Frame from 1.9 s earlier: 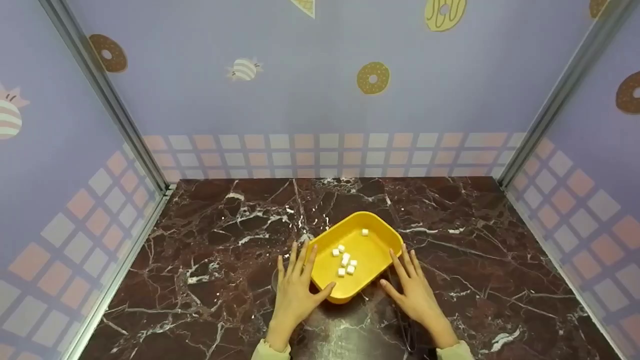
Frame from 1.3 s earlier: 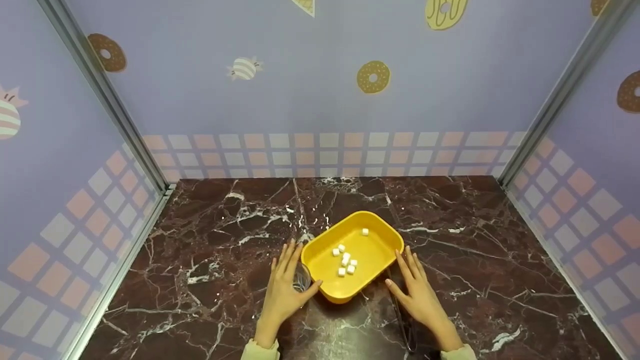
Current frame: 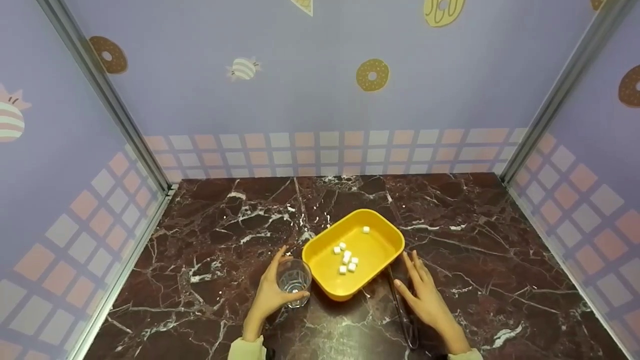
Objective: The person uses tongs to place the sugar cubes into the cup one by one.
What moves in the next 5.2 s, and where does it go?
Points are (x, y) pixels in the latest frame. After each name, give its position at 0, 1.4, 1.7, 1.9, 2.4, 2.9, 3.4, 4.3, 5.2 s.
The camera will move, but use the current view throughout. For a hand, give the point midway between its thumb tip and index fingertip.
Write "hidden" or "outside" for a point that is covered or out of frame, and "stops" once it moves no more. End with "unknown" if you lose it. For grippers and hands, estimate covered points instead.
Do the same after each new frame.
metal tongs: (401, 305) (401, 305) (401, 305) (401, 305) (401, 303) (401, 301) (406, 298) (457, 276) (438, 258)
right hand: (396, 263) (396, 269) (395, 273) (394, 276) (397, 279) (403, 285) (405, 301) (453, 266) (430, 247)

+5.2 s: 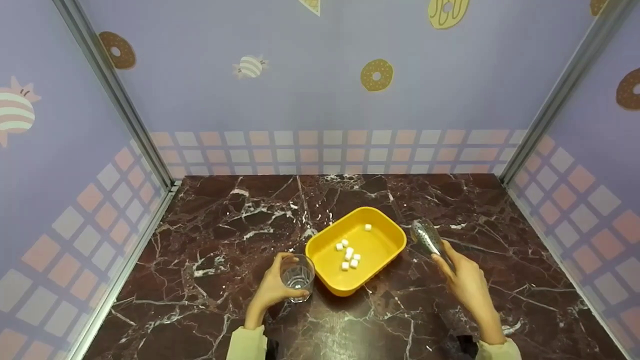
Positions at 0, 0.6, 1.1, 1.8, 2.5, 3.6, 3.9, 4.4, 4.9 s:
metal tongs: (440, 253) (416, 243) (401, 239) (387, 248) (377, 254) stops
right hand: (432, 243) (406, 237) (393, 235) (379, 246) (371, 255) stops

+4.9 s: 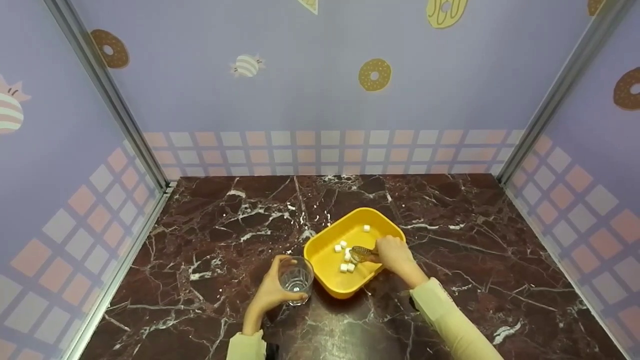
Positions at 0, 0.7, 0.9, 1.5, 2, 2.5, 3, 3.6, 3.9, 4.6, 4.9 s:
metal tongs: (372, 256) (376, 252) (377, 250) (368, 245) (348, 252) (326, 263) (323, 268) (325, 267) (327, 266) (355, 246) (367, 242)
white sugar cube: (356, 257) (358, 252) (358, 250) (348, 244) (325, 250) (303, 261) (301, 266) (297, 287) stops
right hand: (370, 254) (372, 252) (373, 251) (365, 248) (346, 254) (326, 265) (321, 271) (323, 270) (325, 269) (350, 249) (360, 244)

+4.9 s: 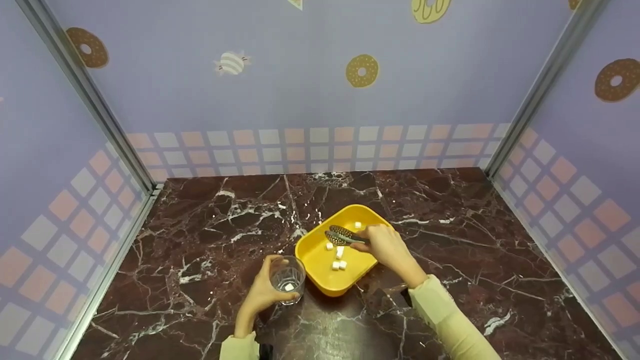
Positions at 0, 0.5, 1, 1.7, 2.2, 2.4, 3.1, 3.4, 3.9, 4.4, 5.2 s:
metal tongs: (358, 239) (365, 235) (370, 229) (370, 225) (368, 226) (367, 226) (367, 227) (368, 227) (372, 226) (373, 228) (355, 235)
white sugar cube: (358, 224) (358, 224) hidden hidden hidden hidden hidden (358, 226) (360, 225) (357, 225) (333, 230)
right hand: (351, 242) (359, 237) (367, 228) (369, 222) (369, 223) (367, 222) (369, 221) (369, 222) (371, 222) (372, 225) (352, 237)

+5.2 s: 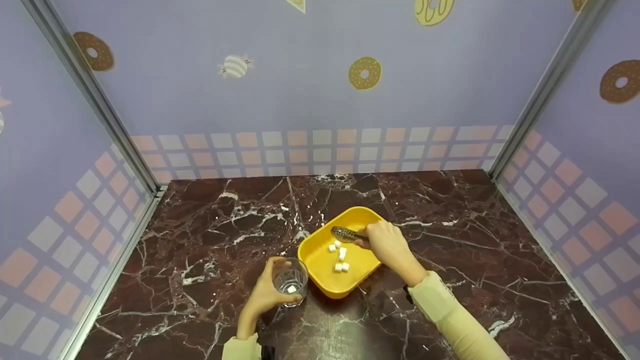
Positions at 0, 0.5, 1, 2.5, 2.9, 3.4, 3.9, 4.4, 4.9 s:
metal tongs: (358, 237) (334, 252) (314, 266) (336, 259) (344, 254) (359, 247) (362, 247) (360, 251) (358, 255)
white sugar cube: (336, 232) (311, 247) (290, 262) hidden hidden hidden hidden hidden hidden
right hand: (355, 238) (332, 252) (313, 269) (331, 260) (339, 256) (354, 250) (360, 249) (358, 251) (356, 255)

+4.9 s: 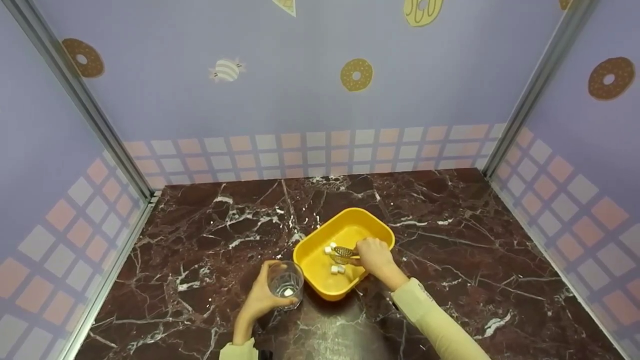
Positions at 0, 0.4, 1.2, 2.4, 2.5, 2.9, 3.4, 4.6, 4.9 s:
metal tongs: (353, 256) (351, 257) (351, 260) (352, 257) (352, 256) (346, 253) (333, 252) (304, 268) (305, 268)
white sugar cube: (337, 259) (337, 259) (335, 259) (335, 255) (335, 254) (328, 251) (310, 249) hidden hidden
right hand: (352, 256) (352, 256) (352, 258) (351, 255) (350, 255) (344, 253) (329, 253) (305, 271) (306, 271)

